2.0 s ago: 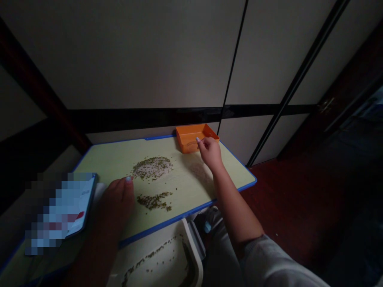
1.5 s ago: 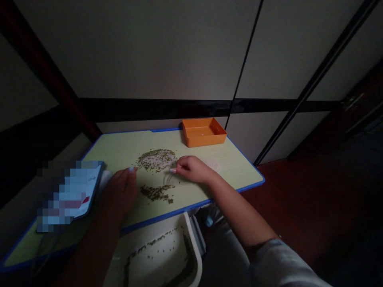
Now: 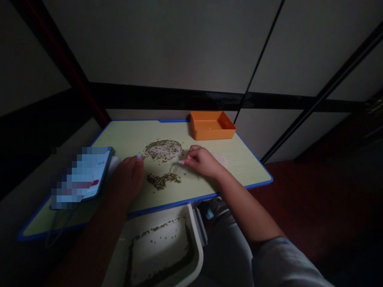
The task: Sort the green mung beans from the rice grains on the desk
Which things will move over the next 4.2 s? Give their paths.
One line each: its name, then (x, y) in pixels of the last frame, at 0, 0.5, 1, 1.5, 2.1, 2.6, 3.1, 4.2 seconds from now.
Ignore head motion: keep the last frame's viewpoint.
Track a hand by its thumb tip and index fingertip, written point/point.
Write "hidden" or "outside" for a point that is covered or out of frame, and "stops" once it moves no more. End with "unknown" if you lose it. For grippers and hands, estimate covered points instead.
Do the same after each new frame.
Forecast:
clear plastic protractor: (183, 170) (190, 176) (194, 182) (195, 181) (196, 178) (193, 180) (192, 182) (190, 182)
right hand: (179, 164)/(189, 167) (183, 170)/(190, 173) (184, 177)/(193, 178) (185, 178)/(194, 180) (188, 173)/(197, 175) (186, 175)/(195, 177) (185, 177)/(194, 178) (182, 176)/(194, 176)

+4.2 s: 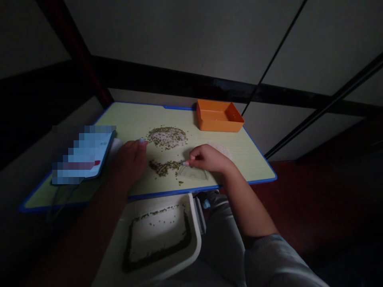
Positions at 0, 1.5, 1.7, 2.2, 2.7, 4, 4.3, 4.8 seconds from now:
clear plastic protractor: (192, 171) (190, 173) (191, 171) (188, 171) (184, 175) (179, 180) (191, 151) (189, 172)
right hand: (184, 165)/(197, 166) (183, 164)/(193, 167) (182, 163)/(195, 165) (180, 163)/(192, 164) (176, 168)/(187, 169) (167, 173)/(187, 172) (191, 144)/(200, 151) (182, 163)/(195, 172)

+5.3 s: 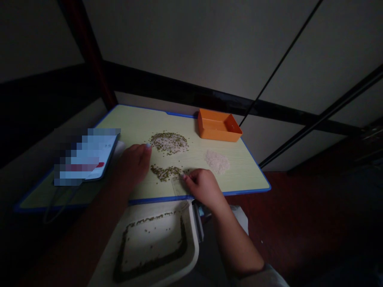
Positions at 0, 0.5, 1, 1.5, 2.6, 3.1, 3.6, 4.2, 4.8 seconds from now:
clear plastic protractor: (182, 185) (188, 185) (186, 184) (190, 184) (196, 182) (214, 173) (186, 159) (177, 175) (197, 172)
right hand: (182, 177)/(190, 190) (191, 177)/(197, 189) (188, 175)/(193, 186) (194, 176)/(198, 188) (201, 173)/(203, 183) (218, 163)/(219, 171) (184, 154)/(190, 153) (169, 166)/(176, 167) (186, 168)/(200, 168)

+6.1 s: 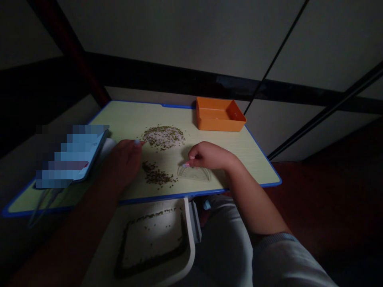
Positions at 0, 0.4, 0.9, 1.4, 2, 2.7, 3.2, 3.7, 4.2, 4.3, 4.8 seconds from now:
clear plastic protractor: (193, 172) (192, 173) (193, 177) (191, 177) (190, 175) (191, 178) (190, 179) (186, 183) (182, 186) stops
right hand: (185, 166)/(198, 165) (183, 168)/(198, 166) (184, 171)/(198, 169) (184, 170)/(198, 168) (182, 168)/(195, 168) (181, 173)/(195, 170) (181, 173)/(194, 171) (176, 176)/(191, 172) (172, 179)/(187, 174) stops

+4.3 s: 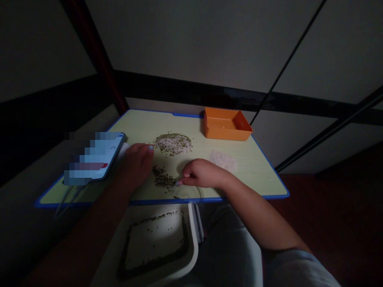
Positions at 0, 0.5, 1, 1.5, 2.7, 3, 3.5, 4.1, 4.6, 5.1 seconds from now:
clear plastic protractor: (187, 191) (189, 190) (190, 188) (185, 188) (180, 192) (179, 192) (178, 192) (184, 180) (187, 179) (188, 181)
right hand: (179, 184)/(194, 181) (180, 184)/(196, 181) (182, 181)/(197, 179) (179, 180)/(193, 178) (166, 188)/(184, 184) (167, 186)/(186, 183) (165, 185)/(184, 184) (177, 172)/(188, 175) stops

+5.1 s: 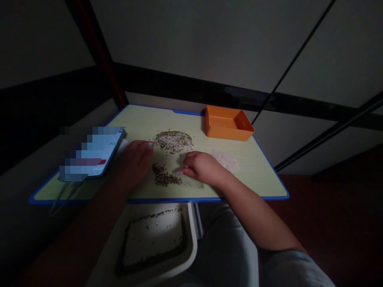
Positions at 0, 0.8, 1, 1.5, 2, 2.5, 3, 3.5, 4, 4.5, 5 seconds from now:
clear plastic protractor: (188, 180) (185, 175) (181, 177) (176, 175) (177, 177) (177, 180) (176, 187) (184, 183) (185, 183) (182, 183) (182, 186)
small pile of green mung beans: (166, 177) (165, 174) (163, 176) (161, 178) (161, 177) (160, 179) stops
right hand: (178, 173)/(187, 174) (176, 167)/(184, 167) (171, 168)/(179, 167) (168, 169)/(178, 169) (165, 171)/(181, 170) (167, 173)/(180, 173) (166, 181)/(180, 179) (170, 178)/(187, 175) (170, 178)/(187, 175) (171, 178)/(187, 175) (170, 181)/(185, 177)

